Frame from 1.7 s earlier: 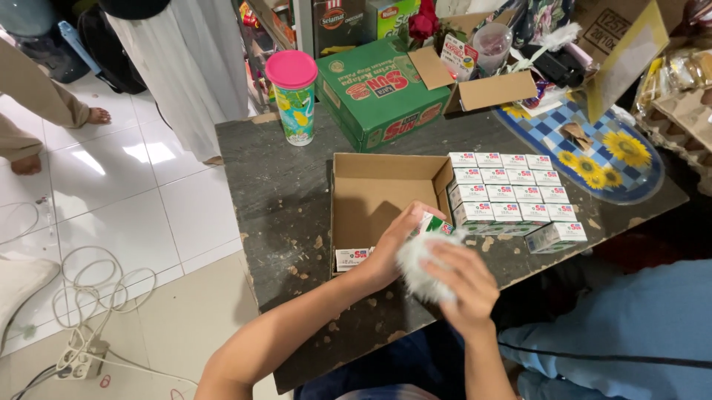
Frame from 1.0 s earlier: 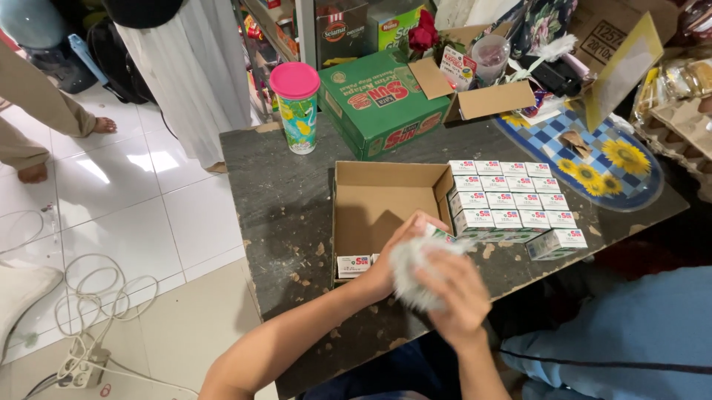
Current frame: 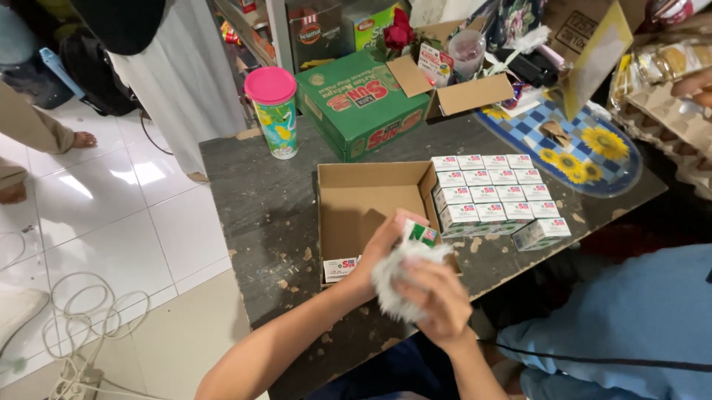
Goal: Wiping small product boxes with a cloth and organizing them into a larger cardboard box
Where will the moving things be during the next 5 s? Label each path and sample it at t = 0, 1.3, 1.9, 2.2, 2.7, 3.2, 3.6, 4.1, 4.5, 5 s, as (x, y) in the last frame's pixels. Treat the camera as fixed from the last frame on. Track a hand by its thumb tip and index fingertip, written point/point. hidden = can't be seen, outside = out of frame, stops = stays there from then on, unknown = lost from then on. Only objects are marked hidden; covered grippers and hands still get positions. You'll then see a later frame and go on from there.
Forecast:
small green and white carton: (418, 238) (409, 235) (402, 237) (407, 232) (410, 238) (409, 241) (410, 238) (416, 233) (415, 231) (403, 254)
fluffy white cloth: (403, 280) (392, 276) (393, 284) (398, 270) (386, 286) (392, 284) (392, 282) (407, 273) (410, 269) (423, 248)
left hand: (402, 222)/(427, 229) (387, 213)/(416, 223) (384, 208)/(410, 217) (389, 212)/(412, 223) (395, 219)/(417, 225) (395, 216)/(418, 229) (397, 219)/(417, 227) (400, 215)/(422, 227) (398, 215)/(420, 225) (398, 211)/(418, 222)
right hand: (423, 307)/(408, 276) (395, 298)/(397, 274) (406, 301)/(398, 274) (396, 284)/(396, 268) (377, 300)/(378, 289) (395, 297)/(385, 284) (389, 292)/(384, 280) (411, 285)/(405, 269) (416, 278)/(408, 265) (435, 268)/(422, 244)

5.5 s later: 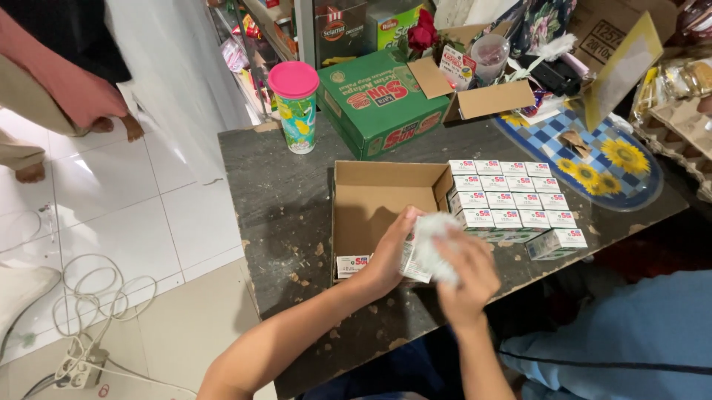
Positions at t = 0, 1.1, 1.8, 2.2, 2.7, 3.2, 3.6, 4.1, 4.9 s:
small green and white carton: (414, 258) (432, 236) (425, 226) (410, 255) (428, 236) (430, 240) (429, 240) (430, 231) (427, 230)
fluffy white cloth: (435, 247) (415, 274) (423, 260) (431, 248) (409, 276) (409, 283) (407, 283) (427, 268) (422, 263)
right hand: (448, 252)/(437, 243) (408, 282)/(423, 265) (423, 265)/(418, 254) (439, 250)/(430, 246) (420, 310)/(403, 277) (400, 289)/(413, 275) (403, 289)/(402, 280) (436, 275)/(427, 264) (431, 274)/(421, 258)

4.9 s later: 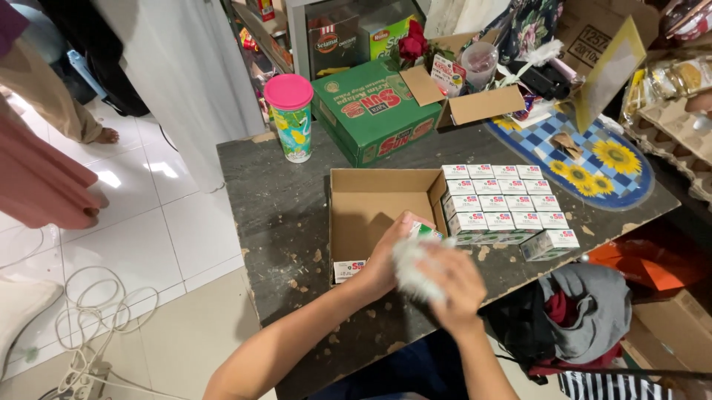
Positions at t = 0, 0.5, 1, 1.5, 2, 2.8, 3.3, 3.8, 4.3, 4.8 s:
fluffy white cloth: (418, 268) (421, 261) (400, 282) (399, 290) (414, 274) (405, 283) (418, 262) (411, 270) (406, 281) (418, 269)
right hand: (427, 278)/(417, 263) (421, 263)/(419, 255) (393, 303)/(395, 280) (397, 306)/(394, 291) (425, 285)/(412, 271) (402, 294)/(411, 277) (419, 265)/(417, 254) (411, 272)/(406, 265) (401, 290)/(411, 275) (421, 279)/(418, 263)

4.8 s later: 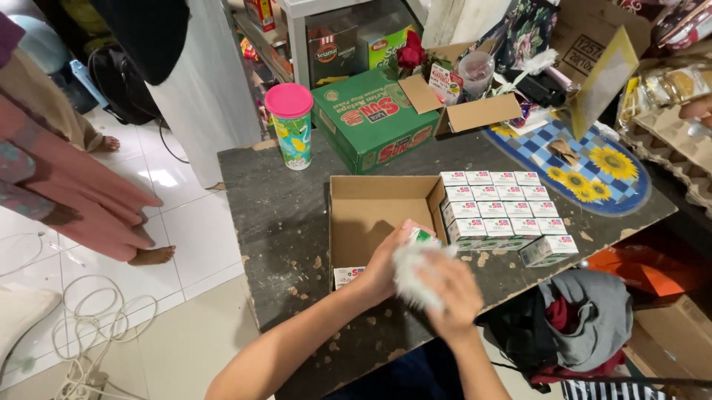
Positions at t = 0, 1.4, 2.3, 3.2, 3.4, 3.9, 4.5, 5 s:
fluffy white cloth: (418, 274) (403, 283) (401, 280) (412, 273) (414, 262) (397, 283) (407, 280) (419, 268)
right hand: (421, 285)/(418, 268) (408, 302)/(397, 279) (396, 286)/(407, 268) (420, 278)/(409, 266) (426, 268)/(414, 258) (400, 296)/(406, 275) (418, 294)/(406, 277) (420, 269)/(418, 261)

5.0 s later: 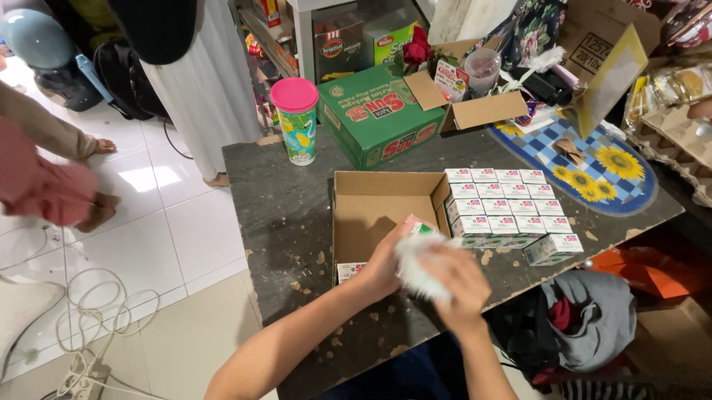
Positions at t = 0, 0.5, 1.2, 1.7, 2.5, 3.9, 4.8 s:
small green and white carton: (422, 232) (412, 266) (423, 247) (422, 249) (424, 242) (415, 236) (430, 236)
fluffy white cloth: (423, 267) (435, 251) (397, 295) (396, 300) (408, 285) (410, 285) (429, 273)
left hand: (414, 218)/(435, 239) (416, 217)/(432, 231) (416, 217)/(437, 236) (414, 225)/(432, 232) (412, 225)/(431, 237) (399, 208)/(438, 218) (413, 217)/(443, 239)
right hand: (424, 268)/(422, 260) (449, 260)/(435, 245) (391, 304)/(390, 292) (387, 304)/(408, 277) (407, 292)/(413, 275) (403, 288)/(420, 278) (436, 287)/(427, 271)

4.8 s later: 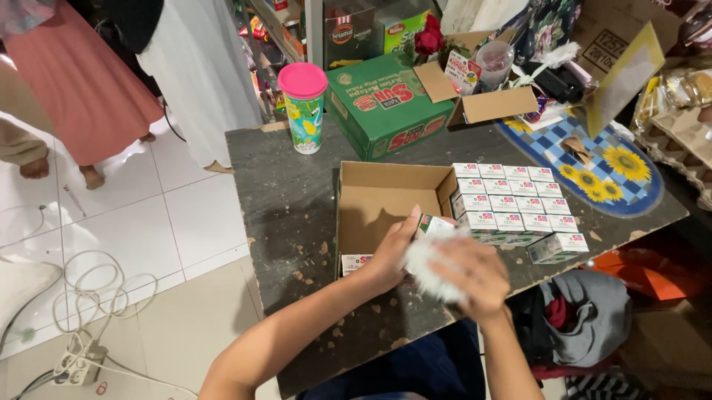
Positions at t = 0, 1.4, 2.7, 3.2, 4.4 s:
small green and white carton: (435, 229) (437, 231) (436, 227) (437, 234) (420, 252)
fluffy white cloth: (434, 264) (426, 267) (426, 264) (423, 276) (441, 260)
left hand: (419, 208)/(448, 232) (427, 210)/(442, 239) (422, 213)/(431, 242) (423, 210)/(455, 232) (423, 213)/(423, 246)
right hand: (441, 279)/(432, 263) (434, 270)/(423, 264) (428, 289)/(422, 267) (421, 294)/(416, 276) (446, 277)/(437, 258)

